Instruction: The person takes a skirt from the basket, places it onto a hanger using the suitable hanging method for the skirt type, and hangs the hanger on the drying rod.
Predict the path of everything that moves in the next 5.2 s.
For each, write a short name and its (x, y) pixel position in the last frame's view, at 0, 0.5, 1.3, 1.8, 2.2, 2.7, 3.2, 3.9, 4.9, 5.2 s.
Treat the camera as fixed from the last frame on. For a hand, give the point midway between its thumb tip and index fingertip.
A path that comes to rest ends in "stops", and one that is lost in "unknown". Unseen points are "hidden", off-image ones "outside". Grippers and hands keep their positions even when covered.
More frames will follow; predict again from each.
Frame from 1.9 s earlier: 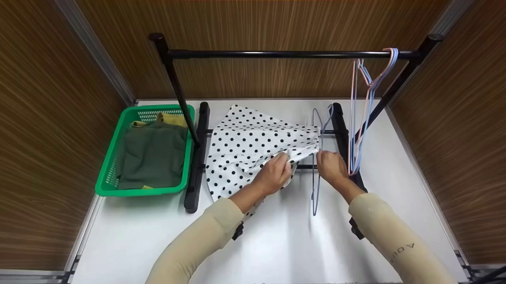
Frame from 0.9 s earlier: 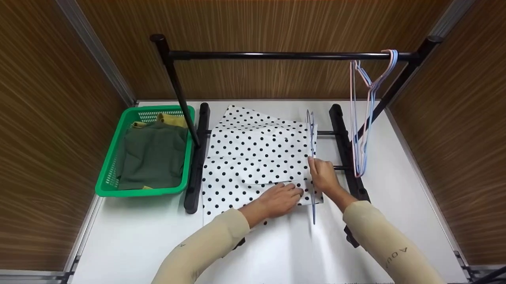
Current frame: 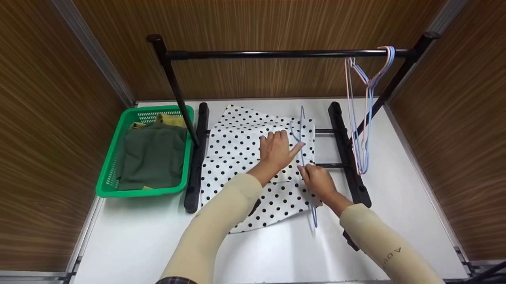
white polka-dot skirt: (253, 163) (257, 160) (256, 161) (256, 163) (256, 165) (270, 177) (275, 178) (277, 175) (271, 176) (268, 173)
blue wire hanger: (304, 162) (300, 163) (299, 164) (296, 164) (290, 165) (285, 165) (281, 164) (275, 163) (282, 160) (284, 157)
left hand: (298, 140) (301, 144) (299, 148) (297, 148) (291, 149) (286, 150) (281, 148) (275, 145) (283, 142) (285, 135)
right hand: (307, 170) (315, 169) (313, 162) (315, 157) (318, 158) (323, 154) (332, 152) (339, 159) (297, 169) (289, 168)

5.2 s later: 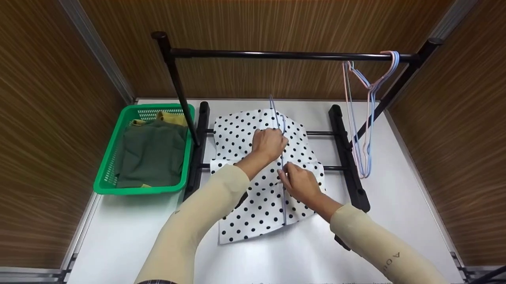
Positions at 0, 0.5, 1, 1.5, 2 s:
white polka-dot skirt: (266, 175) (269, 175) (272, 170) (292, 163) (316, 146)
blue wire hanger: (282, 160) (292, 157) (303, 149) (319, 135) (349, 113)
left hand: (284, 138) (281, 138) (229, 151) (197, 163) (189, 173)
right hand: (286, 171) (297, 162) (309, 153) (326, 140) (354, 117)

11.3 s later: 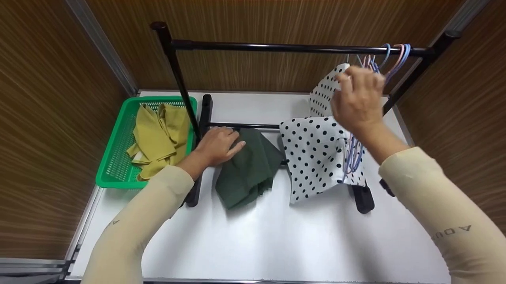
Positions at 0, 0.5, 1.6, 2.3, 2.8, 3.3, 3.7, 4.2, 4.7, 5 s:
left hand: (245, 139) (247, 143) (253, 160) (263, 184) (263, 185) (261, 181) (260, 180) (260, 179) (258, 154) (251, 152)
right hand: (343, 81) (298, 120) (278, 162) (275, 174) (275, 176) (271, 176) (270, 177) (266, 172) (265, 150) (273, 154)

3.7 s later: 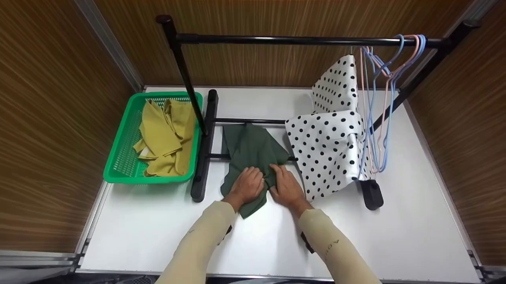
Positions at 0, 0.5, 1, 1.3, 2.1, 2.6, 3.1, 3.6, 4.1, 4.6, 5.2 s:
dark green skirt: (253, 162) (253, 161) (254, 162) (254, 161) (254, 157) (251, 155) (248, 156) (247, 161) (244, 164) (249, 156) (251, 151)
left hand: (266, 176) (266, 175) (264, 149) (257, 148) (248, 176) (244, 149) (247, 139) (258, 135) (260, 140) (263, 127) (276, 109)
right hand: (276, 173) (272, 168) (272, 146) (280, 150) (288, 135) (263, 156) (281, 138) (274, 132) (275, 138) (283, 128) (289, 105)

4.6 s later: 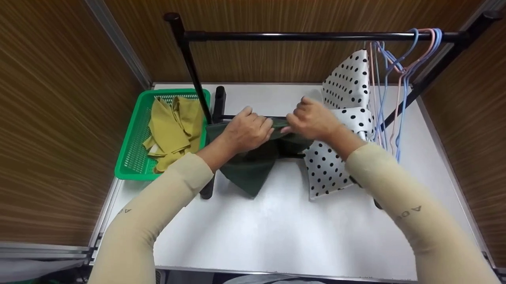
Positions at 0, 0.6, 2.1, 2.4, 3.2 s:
dark green skirt: (257, 154) (260, 148) (268, 141) stops
left hand: (272, 124) (285, 106) (257, 107) (257, 111) (242, 112)
right hand: (292, 125) (298, 102) (321, 106) stops

